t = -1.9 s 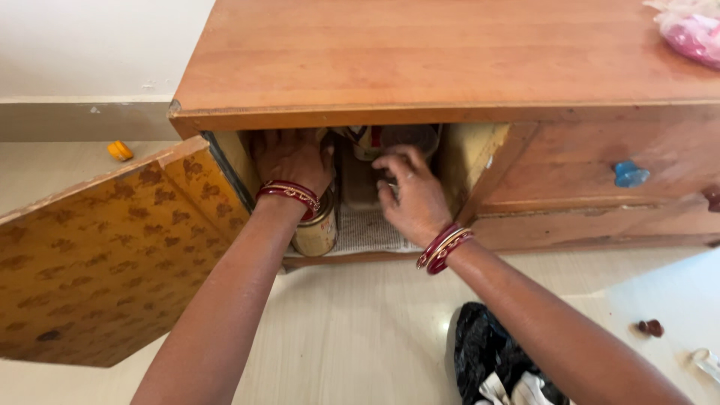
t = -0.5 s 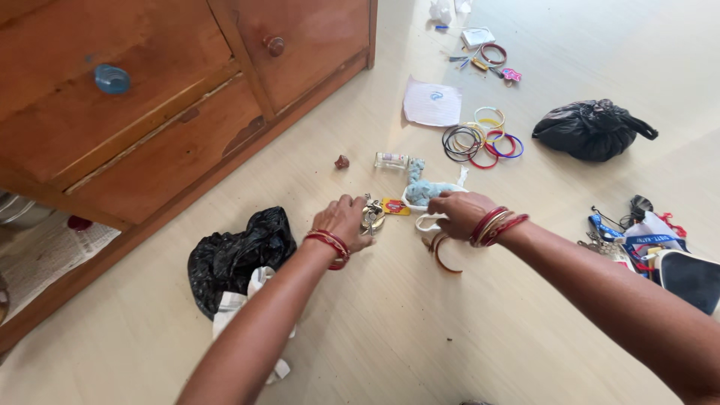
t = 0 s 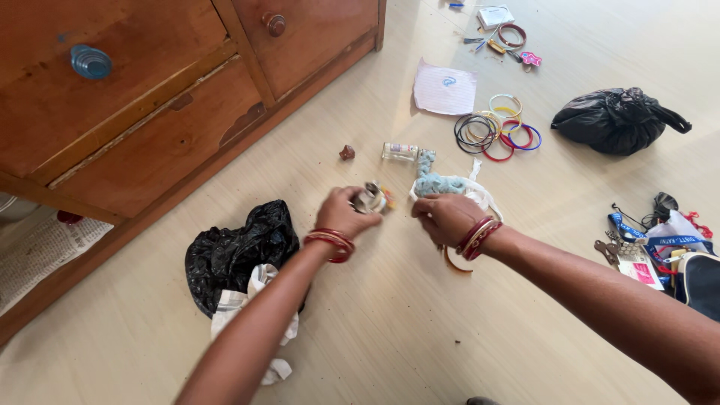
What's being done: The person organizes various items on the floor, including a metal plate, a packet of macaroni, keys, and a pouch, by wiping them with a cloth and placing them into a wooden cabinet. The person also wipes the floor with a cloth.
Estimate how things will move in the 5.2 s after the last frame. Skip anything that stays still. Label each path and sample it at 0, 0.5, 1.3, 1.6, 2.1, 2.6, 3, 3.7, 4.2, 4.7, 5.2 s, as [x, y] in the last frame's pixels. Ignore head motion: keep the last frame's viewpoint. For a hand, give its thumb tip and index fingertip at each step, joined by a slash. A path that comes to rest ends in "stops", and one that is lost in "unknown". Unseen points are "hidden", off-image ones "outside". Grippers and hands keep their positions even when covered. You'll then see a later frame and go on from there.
metal padlock with keys and yellow tag: [370, 199] [212, 219] [236, 234] [248, 242] [41, 271] outside outside [32, 229] [9, 236] [16, 235] [5, 245]
white wiping cloth: [253, 309] [253, 309] [269, 219] [288, 169] [289, 203] [237, 306] [258, 303] stops
left hand: [376, 218]/[358, 191] [231, 241]/[221, 205] [278, 247]/[264, 207] [274, 254]/[251, 217] [93, 272]/[33, 252] [5, 277]/outside outside [59, 245]/[28, 215] [43, 253]/[4, 226] [51, 248]/[14, 229] [43, 256]/[6, 244]
right hand: [421, 221]/[415, 219] [252, 318]/[237, 283] [250, 232]/[251, 191] [272, 175]/[287, 178] [252, 184]/[257, 200] [173, 306]/[193, 274] [60, 242]/[41, 224] [103, 247]/[102, 235] [100, 246]/[84, 230] [98, 253]/[74, 230] [59, 245]/[62, 223]

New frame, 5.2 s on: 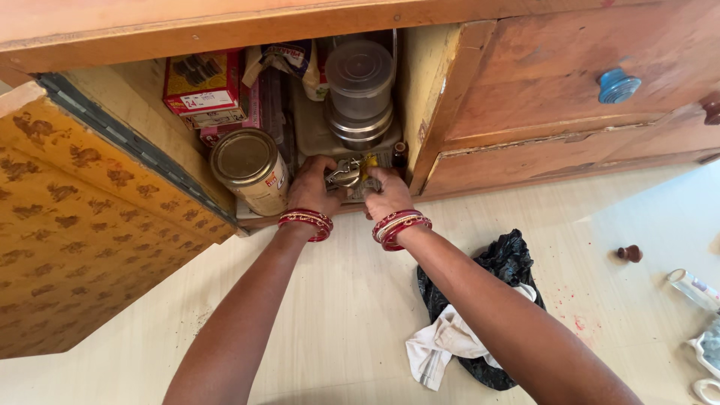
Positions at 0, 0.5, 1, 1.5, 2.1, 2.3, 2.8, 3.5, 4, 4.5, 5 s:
metal padlock with keys and yellow tag: [349, 173] [362, 167] [376, 175] [376, 175] [376, 175] hidden hidden hidden hidden hidden hidden
left hand: [349, 192]/[333, 167] [361, 187]/[346, 158] [331, 163]/[320, 148] [386, 174]/[377, 167] [686, 372]/[706, 372] outside outside outside outside outside outside
right hand: [367, 192]/[369, 173] [387, 191]/[385, 163] [394, 224]/[390, 208] [481, 280]/[473, 266] outside outside outside outside outside outside outside

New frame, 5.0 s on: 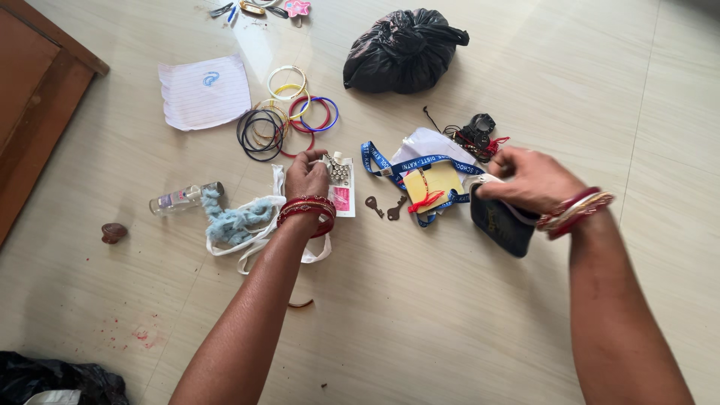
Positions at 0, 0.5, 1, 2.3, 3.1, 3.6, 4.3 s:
dark blue zip pouch: [504, 219] [491, 222] [433, 219] [412, 202] [358, 136] [299, 125] [299, 125]
blue lanyard with yellow card: [431, 186] [392, 192] [371, 185] [371, 185] [321, 102] [322, 161] [322, 161]
white and pink packet with silver trinket: [340, 188] [340, 192] [350, 203] [335, 194] [292, 182] [263, 175] [263, 175]
folded white paper: [431, 147] [431, 147] [417, 160] [309, 170] [311, 138] [264, 151] [264, 151]
tangle of black and red threads: [475, 135] [475, 135] [475, 135] [475, 135] [407, 106] [351, 124] [351, 124]
white fabric strip with light blue yarn: [248, 223] [248, 223] [248, 223] [248, 223] [248, 223] [248, 223] [280, 222]
left hand: [321, 168]/[324, 155] [343, 171]/[326, 157] [348, 181]/[333, 167] [300, 171]/[289, 145] [306, 149]/[272, 124] [204, 191]/[210, 166] [262, 235]/[255, 204]
right hand: [483, 181]/[501, 171] [407, 215]/[410, 199] [428, 174]/[444, 151] [411, 219]/[439, 165] [381, 127]/[420, 106] [380, 218]/[420, 168] [305, 190]/[307, 180]

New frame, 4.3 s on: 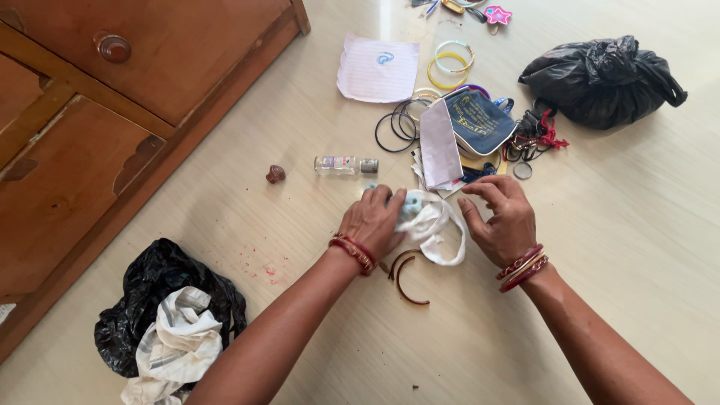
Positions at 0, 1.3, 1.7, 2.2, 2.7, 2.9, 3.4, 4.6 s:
white wiping cloth: [177, 343] [177, 343] [177, 343] [177, 379] outside outside [166, 352] outside
crumpled empty black plastic bag: [163, 298] [163, 298] [163, 298] [163, 298] [217, 389] [253, 376] [267, 338] outside
white fabric strip with light blue yarn: [419, 216] [303, 156] [105, 205] outside outside outside outside outside
left hand: [397, 222]/[402, 190] [297, 134]/[313, 129] [133, 167]/[164, 159] outside outside outside/[73, 391] outside/[77, 379] outside
right hand: [467, 195]/[472, 186] [405, 398]/[377, 346] [352, 270]/[342, 254] [132, 404]/[96, 345] outside outside outside/[50, 400] outside

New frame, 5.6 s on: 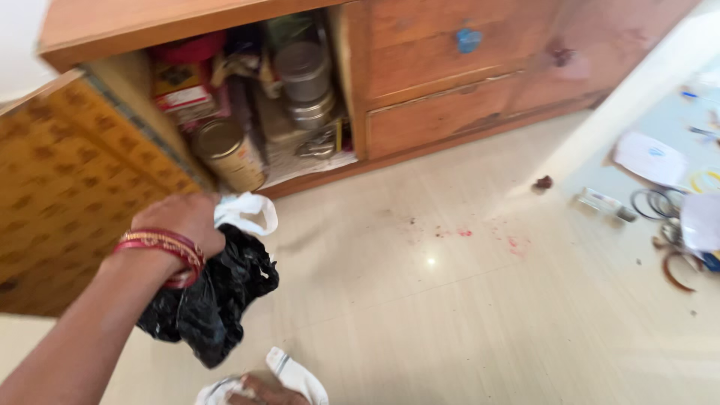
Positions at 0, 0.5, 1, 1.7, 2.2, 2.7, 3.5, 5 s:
white wiping cloth: [276, 380] [455, 223] [418, 263] [477, 290] [603, 238] [575, 333] [614, 233] [606, 228]
crumpled empty black plastic bag: [214, 295] [311, 255] [358, 205] [410, 219] [411, 244] [458, 252] [524, 190] [566, 152]
white fabric strip with light blue yarn: [244, 214] [340, 193] [390, 162] [451, 175] [465, 202] [518, 211] [554, 137] [612, 112]
left hand: [209, 234]/[219, 206] [308, 206]/[316, 189] [371, 166]/[371, 148] [434, 176]/[435, 160] [443, 203]/[450, 180] [494, 208]/[505, 187] [546, 161]/[532, 138] [607, 130]/[597, 111]
right hand: outside/[217, 398] [439, 220]/[441, 208] [368, 242]/[357, 221] [437, 319]/[432, 297] [556, 255]/[552, 237] [575, 356]/[562, 331] [593, 239]/[600, 217] [577, 260]/[568, 239]

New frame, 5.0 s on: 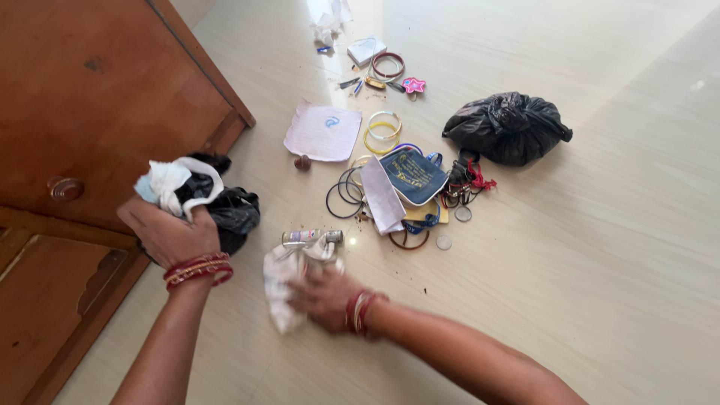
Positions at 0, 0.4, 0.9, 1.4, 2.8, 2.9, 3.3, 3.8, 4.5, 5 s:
white wiping cloth: [295, 281] [331, 197] [376, 202] [447, 242] [333, 185] [295, 251] [353, 182] [514, 191] [368, 190] [356, 228]
crumpled empty black plastic bag: [225, 211] [229, 189] [242, 153] [259, 153] [240, 182] [239, 180] [293, 137] [340, 131] [309, 144] [316, 156]
dark blue zip pouch: [413, 175] [413, 175] [416, 155] [416, 119] stops
blue lanyard with yellow card: [420, 213] [420, 213] [422, 184] [425, 155] stops
folded white paper: [381, 196] [381, 196] [376, 145] [381, 104] stops
white fabric strip with light blue yarn: [177, 185] [224, 138] [283, 153] [321, 198] [349, 136] [372, 143] stops
small clear glass bottle: [312, 237] [323, 131] [315, 104] [315, 104] [315, 104] [315, 104] [315, 104] hidden hidden hidden
small brown knob: [303, 163] [283, 116] [262, 86] [262, 86] [262, 86] [262, 86] [262, 86] [262, 86] [262, 86] hidden
lined paper with blue doodle: [323, 133] [324, 86] [329, 82] stops
thin black bangles: [348, 196] [356, 161] [347, 149] [337, 125] [337, 125] [337, 125] [337, 125] hidden hidden hidden
left hand: [195, 202]/[157, 197] [237, 145]/[204, 144] [290, 171]/[266, 142] [299, 162]/[303, 146] [238, 219]/[228, 217] [237, 217]/[230, 215] [299, 159]/[294, 158] [351, 157]/[319, 146] [277, 155]/[278, 163] [349, 229]/[289, 159]
right hand: [313, 313]/[291, 301] [350, 227]/[330, 210] [397, 217]/[369, 205] [457, 273]/[439, 255] [340, 218]/[327, 197] [317, 278]/[296, 265] [360, 205]/[349, 188] [519, 212]/[518, 195] [372, 218]/[357, 202] [512, 149]/[559, 109]

